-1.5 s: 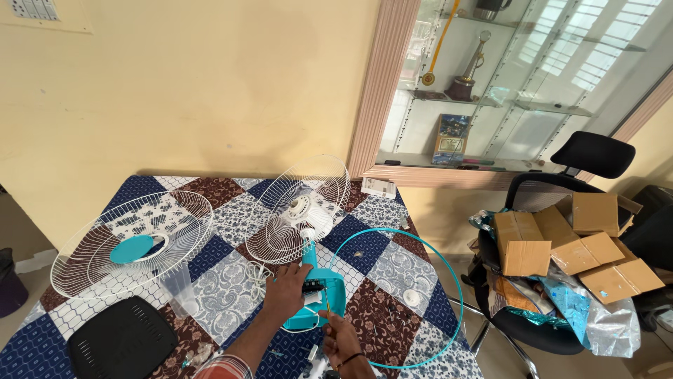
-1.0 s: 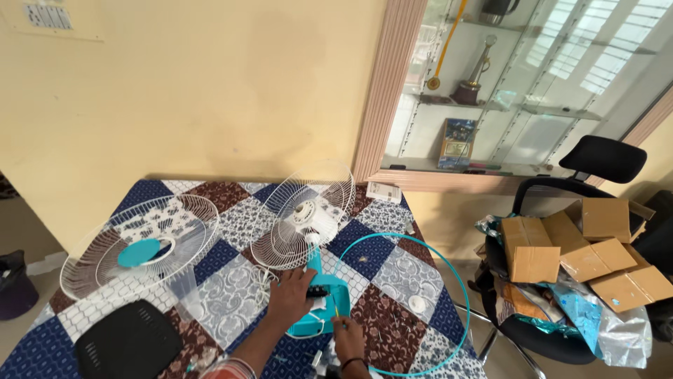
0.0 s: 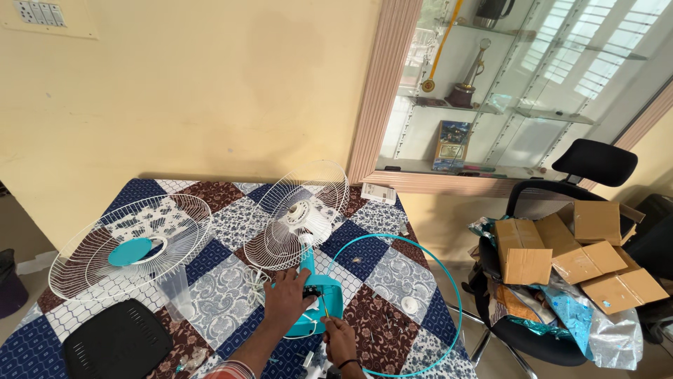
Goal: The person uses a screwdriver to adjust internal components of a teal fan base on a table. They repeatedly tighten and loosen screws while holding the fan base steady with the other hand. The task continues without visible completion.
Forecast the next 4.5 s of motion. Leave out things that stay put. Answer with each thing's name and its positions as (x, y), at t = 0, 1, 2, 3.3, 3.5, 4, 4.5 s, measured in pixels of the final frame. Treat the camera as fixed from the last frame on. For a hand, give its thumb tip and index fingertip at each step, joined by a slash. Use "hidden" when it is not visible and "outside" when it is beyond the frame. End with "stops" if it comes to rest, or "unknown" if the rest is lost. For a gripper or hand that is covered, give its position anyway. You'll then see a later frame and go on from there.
left hand: (314, 300)/(305, 276) (315, 300)/(305, 277) (313, 300)/(307, 278) (300, 300)/(304, 267) (298, 301)/(301, 269) (297, 301)/(297, 270) (286, 311)/(280, 296)
right hand: (328, 319)/(321, 319) (326, 320)/(331, 313) (333, 317)/(332, 320) (319, 325)/(317, 320) (318, 327)/(320, 318) (331, 329)/(336, 310) (330, 320)/(327, 319)

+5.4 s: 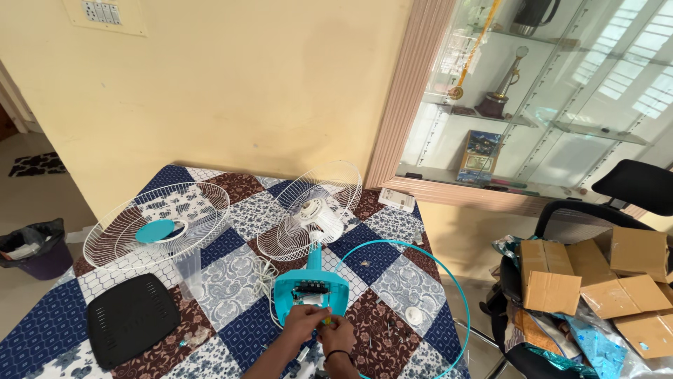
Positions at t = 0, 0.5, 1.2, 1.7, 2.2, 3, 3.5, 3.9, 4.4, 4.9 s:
yellow-handled screwdriver: (324, 318) (331, 328) (331, 321) (332, 321) (335, 320) (338, 322) (334, 323) (330, 320) (333, 325) (329, 327)
left hand: (328, 311)/(325, 321) (334, 313)/(331, 319) (331, 311)/(328, 319) (333, 315)/(329, 324) (335, 316)/(332, 323) (338, 313)/(337, 319) (334, 316)/(339, 320) (326, 313)/(328, 314) stops
right hand: (318, 323)/(326, 319) (340, 326)/(336, 327) (332, 331)/(324, 333) (330, 333)/(337, 334) (332, 327)/(342, 331) (360, 327)/(345, 340) (341, 329)/(326, 339) (330, 332)/(325, 340) (328, 336)/(341, 334) (344, 325)/(339, 332)

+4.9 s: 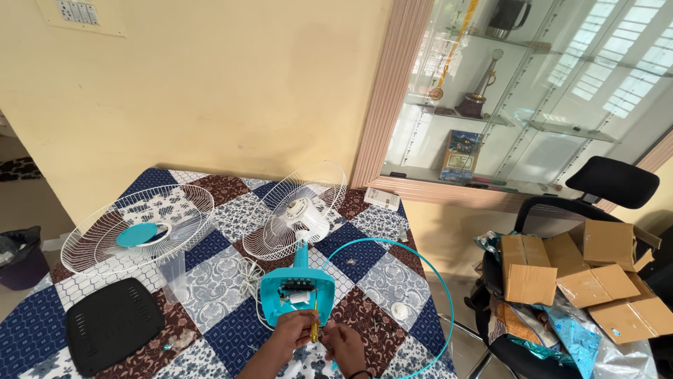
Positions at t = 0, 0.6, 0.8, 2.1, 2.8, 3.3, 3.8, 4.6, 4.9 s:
left hand: (316, 316)/(316, 315) (318, 316)/(320, 316) (313, 313)/(313, 315) (316, 317)/(315, 321) (304, 286)/(303, 257) (303, 292)/(299, 266) stops
right hand: (330, 324)/(325, 332) (327, 329)/(317, 333) (324, 326)/(319, 333) (326, 333)/(314, 339) (319, 329)/(313, 337) (314, 332)/(327, 338) (327, 336)/(334, 331) (329, 329)/(315, 338) (329, 329)/(315, 338)

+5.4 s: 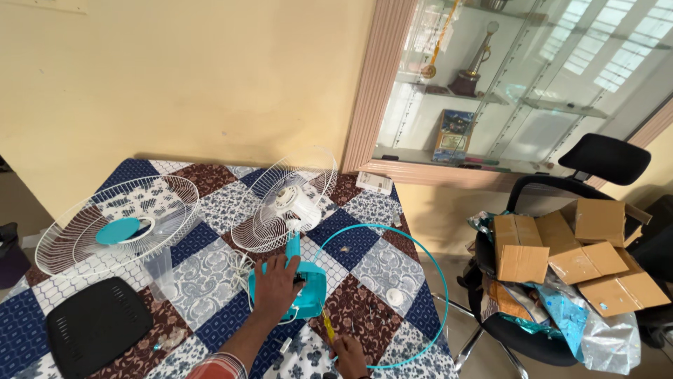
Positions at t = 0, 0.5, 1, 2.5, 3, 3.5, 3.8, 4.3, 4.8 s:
yellow-handled screwdriver: (327, 324) (323, 341) (348, 329) (325, 324) (329, 324) (333, 324) (333, 324) (333, 321) (336, 334)
left hand: (302, 284)/(294, 259) (283, 316)/(281, 292) (282, 355)/(279, 336) (276, 337)/(279, 319) (282, 336)/(294, 312) (285, 335)/(294, 316) (284, 335)/(291, 317) (292, 330)/(289, 304) (308, 335)/(309, 304)
right hand: (333, 332)/(327, 342) (328, 348)/(326, 354) (353, 336)/(356, 337) (320, 329)/(320, 325) (320, 331)/(318, 329) (324, 340)/(322, 337) (325, 339)/(323, 337) (326, 332)/(322, 328) (322, 300)/(310, 302)

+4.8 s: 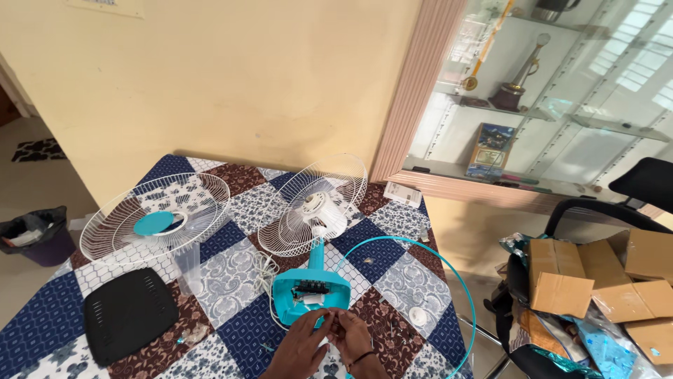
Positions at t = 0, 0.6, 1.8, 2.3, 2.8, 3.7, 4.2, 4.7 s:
yellow-handled screwdriver: (354, 348) (358, 365) stops
left hand: (327, 348)/(330, 317) (325, 335)/(339, 318) (359, 345)/(361, 336) (379, 325)/(377, 322) (392, 332)/(388, 334) (349, 343)/(351, 338) (360, 337)/(358, 329) (354, 345)/(352, 333)
right hand: (343, 312)/(331, 313) (347, 309)/(344, 309) (372, 338)/(365, 345) (387, 334)/(383, 329) (395, 334)/(394, 334) (387, 337)/(386, 338) (412, 328)/(410, 327) (397, 335)/(397, 332)

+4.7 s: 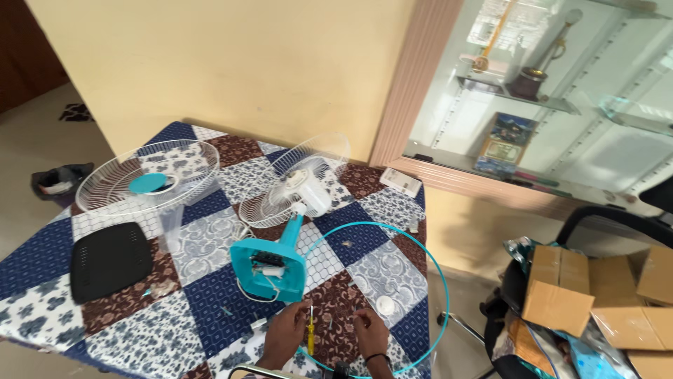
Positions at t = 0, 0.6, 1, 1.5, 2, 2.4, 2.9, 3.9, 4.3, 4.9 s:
yellow-handled screwdriver: (311, 336) (316, 322) (319, 319) (313, 309) (288, 304) (274, 292) (271, 283) (261, 277) stops
table fan with teal base: (288, 239) (288, 239) (288, 239) (288, 239) (273, 233) (286, 233) stops
left hand: (304, 318)/(307, 306) (256, 317)/(256, 303) (249, 308)/(249, 294) (242, 292)/(244, 275) (226, 254)/(224, 230) (255, 258)/(265, 229) (242, 250)/(265, 231) stops
right hand: (357, 317)/(358, 314) (317, 332)/(322, 327) (318, 331)/(323, 329) (313, 317)/(318, 314) (293, 311)/(300, 306) (283, 301)/(277, 296) (278, 290)/(271, 288) (266, 280)/(263, 276) stops

